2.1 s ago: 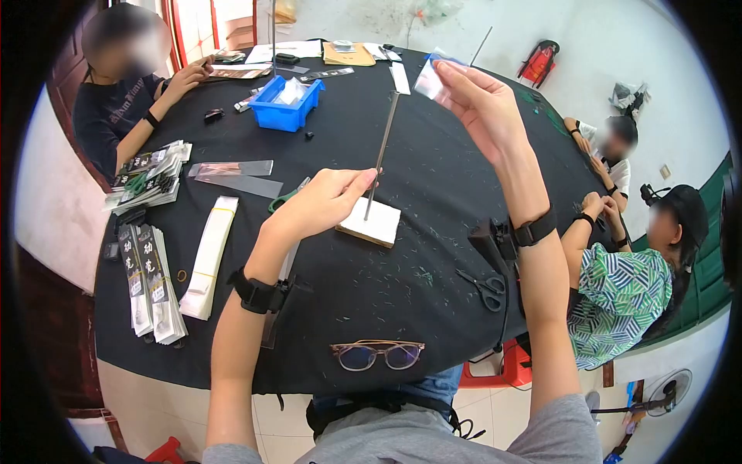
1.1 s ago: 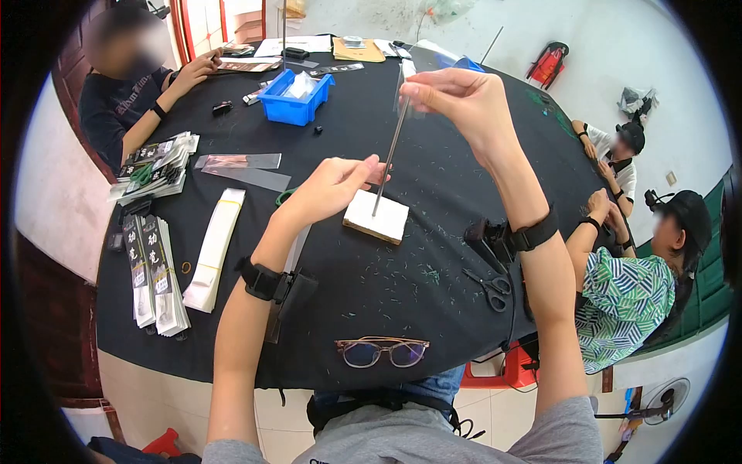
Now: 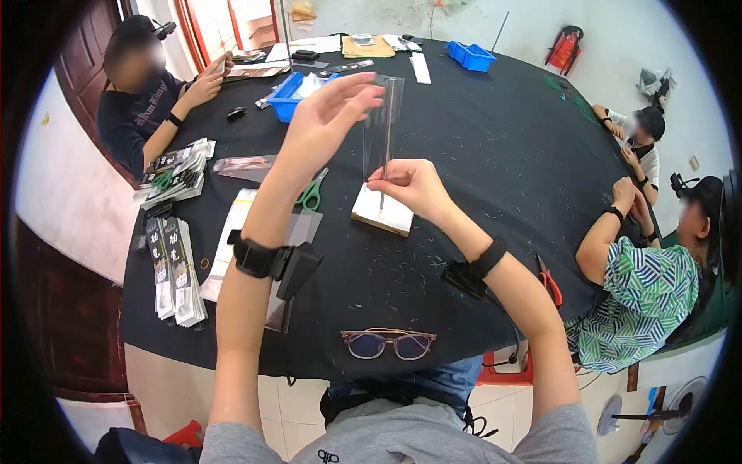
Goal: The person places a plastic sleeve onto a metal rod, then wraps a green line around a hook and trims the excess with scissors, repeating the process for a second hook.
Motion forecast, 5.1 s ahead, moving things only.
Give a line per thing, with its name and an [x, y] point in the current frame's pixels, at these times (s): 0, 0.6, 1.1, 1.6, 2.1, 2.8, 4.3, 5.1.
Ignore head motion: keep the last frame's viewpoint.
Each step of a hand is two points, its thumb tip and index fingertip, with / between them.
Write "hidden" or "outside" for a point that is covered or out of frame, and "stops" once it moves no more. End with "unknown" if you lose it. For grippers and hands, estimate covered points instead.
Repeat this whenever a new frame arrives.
clear plastic sleeve: [383, 125] [376, 115] [326, 139] [296, 156] [298, 161] [303, 172] stops
green line with hooks: hidden hidden hidden hidden hidden hidden [550, 204] [489, 264]
left hand: [366, 87]/[377, 84] [369, 39]/[369, 34] [157, 27]/[157, 25] [298, 147]/[293, 142] [346, 159]/[360, 133] [395, 154]/[396, 153] [402, 180]/[403, 175] [477, 270]/[472, 268]
right hand: [372, 184]/[373, 182] [387, 185]/[385, 169] [434, 199]/[428, 193] [451, 219]/[446, 211] [513, 207]/[510, 203] [545, 206]/[549, 203] [552, 200]/[551, 200] [494, 268]/[496, 260]

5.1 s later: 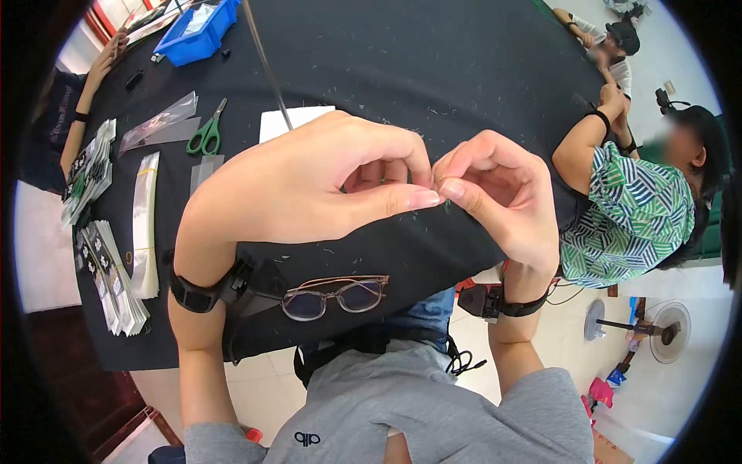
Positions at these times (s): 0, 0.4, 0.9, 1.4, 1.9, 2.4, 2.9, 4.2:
green line with hooks: [437, 186] [440, 186] [441, 180] [437, 184] [445, 169] [440, 173] [439, 176] [412, 195]
left hand: [416, 198]/[410, 194] [445, 175]/[414, 202] [443, 161]/[412, 202] [441, 172]/[404, 211] [448, 158]/[410, 206] [455, 160]/[419, 210] [448, 159]/[410, 201] [380, 192]/[354, 207]
right hand: [445, 190]/[447, 177] [435, 203]/[435, 188] [441, 196]/[442, 177] [442, 185]/[452, 131] [453, 171]/[424, 150] [440, 181]/[404, 173] [451, 177]/[419, 178] [433, 206]/[426, 200]

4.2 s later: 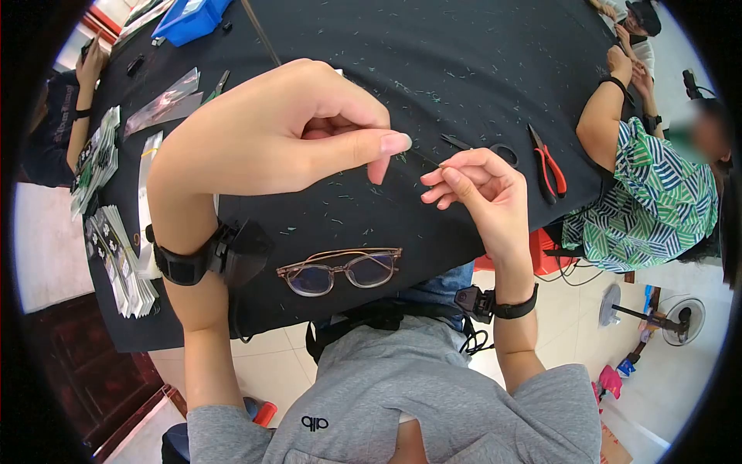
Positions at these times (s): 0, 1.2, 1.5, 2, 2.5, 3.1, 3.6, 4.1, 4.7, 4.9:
green line with hooks: [424, 158] [431, 138] [435, 138] [439, 143] [428, 144] hidden hidden hidden hidden hidden
left hand: [384, 152]/[355, 170] [392, 5]/[413, 90] [402, 8]/[425, 91] unknown
right hand: [449, 172]/[442, 166] [437, 186]/[427, 185] [442, 187]/[430, 188] [433, 181]/[415, 173] [438, 184]/[414, 178] [424, 184]/[413, 174] [413, 187]/[402, 192] [406, 181]/[388, 176] [364, 204]/[364, 174] [369, 195]/[366, 178]

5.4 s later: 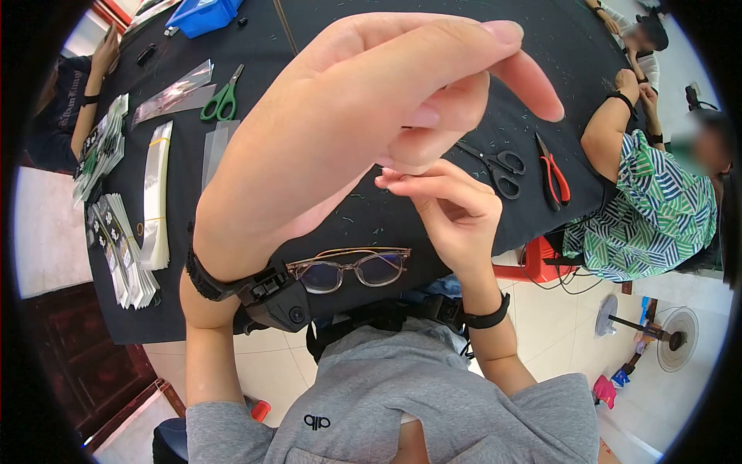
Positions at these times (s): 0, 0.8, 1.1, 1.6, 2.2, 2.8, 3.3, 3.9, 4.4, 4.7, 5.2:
green line with hooks: hidden hidden hidden [474, 83] [477, 106] [479, 126] [475, 125] [476, 132] [462, 168] [492, 157] [501, 161]
left hand: [489, 5]/[541, 107] outside/[552, 109] outside/[556, 102] [514, 113]/[486, 181] unknown
right hand: [403, 191]/[391, 183] [401, 188]/[389, 174] [383, 195]/[381, 174] [497, 147]/[497, 134] [468, 164]/[475, 142] [491, 173]/[496, 142] [480, 180]/[484, 148] [491, 186]/[500, 150] [483, 194]/[496, 175] [498, 174]/[517, 159] [507, 178]/[521, 167]

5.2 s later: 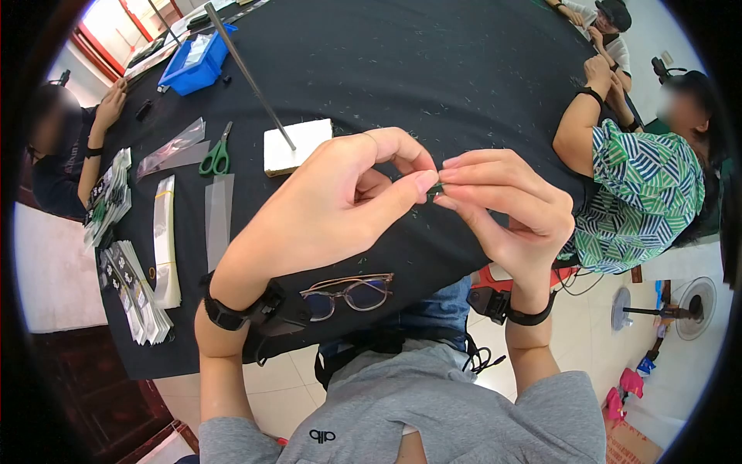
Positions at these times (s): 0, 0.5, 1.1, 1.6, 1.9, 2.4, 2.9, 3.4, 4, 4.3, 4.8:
green line with hooks: [439, 186] [442, 212] [456, 182] [465, 168] [467, 170] [469, 171] [475, 175] [478, 178] [469, 176] [463, 170] [455, 134]
left hand: [419, 185]/[418, 181] [420, 217]/[422, 212] [424, 203]/[424, 200] [428, 184]/[438, 175] [430, 186]/[445, 177] [431, 185]/[449, 174] [435, 189]/[454, 180] [435, 194]/[456, 184] [436, 194]/[447, 181] [430, 187]/[436, 181] [443, 145]/[447, 142]
right hand: [449, 199]/[454, 187] [458, 220]/[457, 211] [473, 186]/[471, 174] [461, 181]/[493, 161] [463, 182]/[488, 163] [450, 197]/[477, 179] [472, 187]/[494, 163] [466, 198]/[488, 164] [457, 189]/[475, 173] [462, 204]/[479, 187] [520, 198]/[535, 194]

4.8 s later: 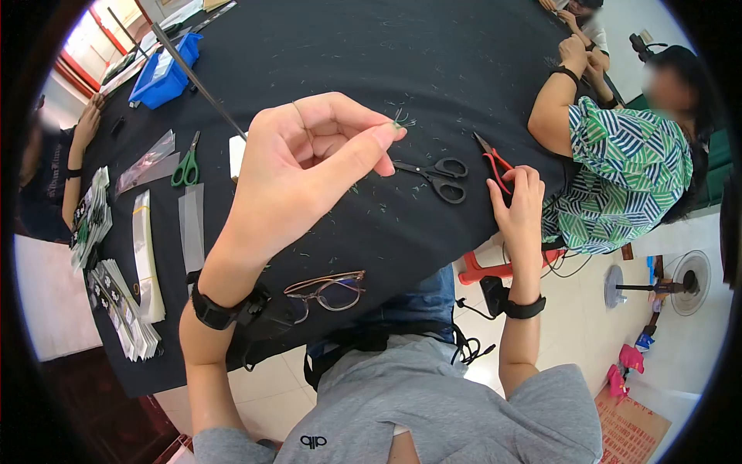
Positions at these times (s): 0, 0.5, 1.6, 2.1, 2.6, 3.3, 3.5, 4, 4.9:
green line with hooks: [400, 122] [354, 174] [358, 180] [358, 182] [355, 180] [361, 190] [360, 188] [357, 186] [364, 195]
red-handled pliers: [495, 162] [497, 152] [393, 200] [393, 205] [491, 162] stops
black scissors: [437, 177] [437, 177] [437, 177] [437, 177] [437, 177] [437, 175] [448, 172] [458, 191] [408, 208]
left hand: [386, 135]/[393, 131] [342, 187]/[352, 181] [336, 201]/[342, 188] [336, 203]/[341, 192] [344, 193]/[350, 190] [351, 201]/[357, 200] unknown
right hand: [494, 183]/[510, 178] [490, 173]/[495, 173] [386, 241]/[398, 234] [391, 244]/[401, 234] [487, 175]/[496, 177] [448, 188]/[448, 168] [453, 181]/[454, 163] [405, 217]/[431, 159] [373, 240]/[410, 203]

